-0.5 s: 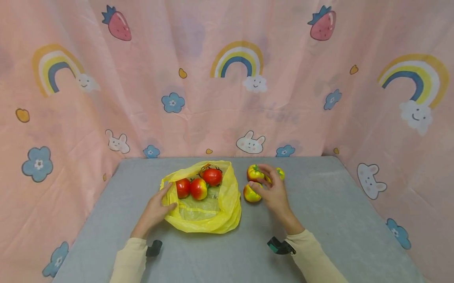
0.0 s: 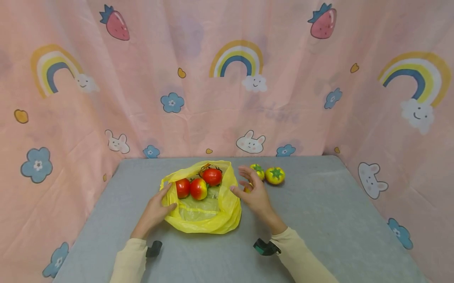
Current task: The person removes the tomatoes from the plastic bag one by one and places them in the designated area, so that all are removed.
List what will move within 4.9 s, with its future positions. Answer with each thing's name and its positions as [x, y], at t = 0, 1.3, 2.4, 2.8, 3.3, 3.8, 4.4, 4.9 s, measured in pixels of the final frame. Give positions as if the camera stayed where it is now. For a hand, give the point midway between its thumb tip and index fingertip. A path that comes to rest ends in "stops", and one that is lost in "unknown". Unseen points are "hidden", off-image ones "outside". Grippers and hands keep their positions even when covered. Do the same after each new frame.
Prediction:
right hand: [241, 177] [209, 182] [204, 186] [203, 188] [202, 187] [201, 185] [201, 187] [205, 188]

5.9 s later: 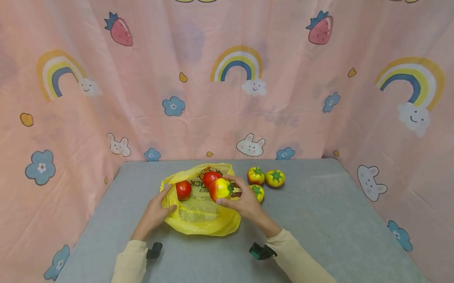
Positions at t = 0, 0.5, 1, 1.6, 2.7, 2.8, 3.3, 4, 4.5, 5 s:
red and yellow tomato: [221, 190] [233, 192] [242, 193] [250, 193] [266, 191] [267, 191] [273, 191] [275, 194] stops
right hand: [226, 187] [238, 188] [247, 189] [255, 188] [269, 187] [271, 187] [276, 187] [280, 189] [279, 191] [283, 182]

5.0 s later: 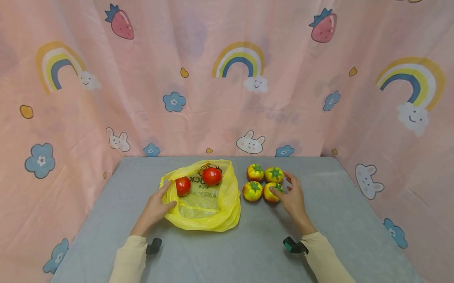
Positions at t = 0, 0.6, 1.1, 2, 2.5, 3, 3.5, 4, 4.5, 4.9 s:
right hand: [283, 179] [268, 171] [248, 174] [219, 168] [216, 169] [218, 172] stops

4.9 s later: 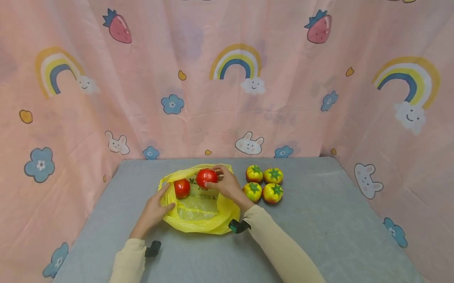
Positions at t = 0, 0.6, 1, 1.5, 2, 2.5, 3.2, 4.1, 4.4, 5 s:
red and yellow tomato: [207, 178] [209, 177] [215, 178] [224, 179] [236, 178] [246, 176] [257, 175] [274, 177] [279, 178] [286, 181]
right hand: [215, 176] [217, 174] [224, 174] [232, 175] [241, 173] [251, 172] [265, 172] [279, 173] [283, 174] [292, 175]

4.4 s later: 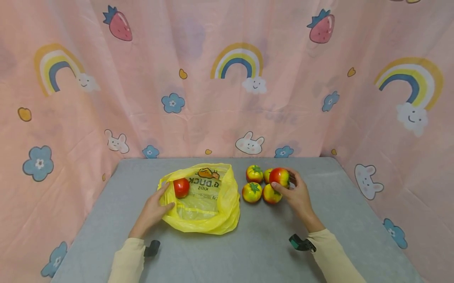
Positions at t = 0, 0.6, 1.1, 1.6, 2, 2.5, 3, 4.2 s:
red and yellow tomato: [279, 178] [287, 182] [293, 183] [294, 186] stops
right hand: [284, 174] [292, 176] [297, 179] [299, 184] [297, 185] [296, 184] [300, 174] [255, 171]

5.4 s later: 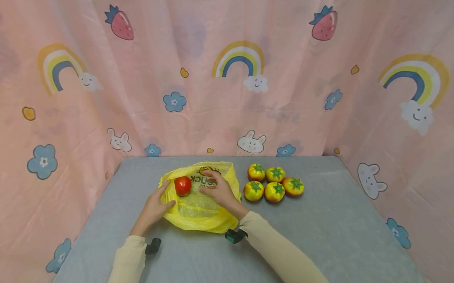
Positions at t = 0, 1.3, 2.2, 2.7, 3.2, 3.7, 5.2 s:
red tomato: [183, 186] [183, 186] [185, 186] [189, 183] [193, 181] [199, 182] [239, 174]
right hand: [208, 179] [193, 182] [194, 182] [197, 180] [200, 178] [207, 177] [246, 170]

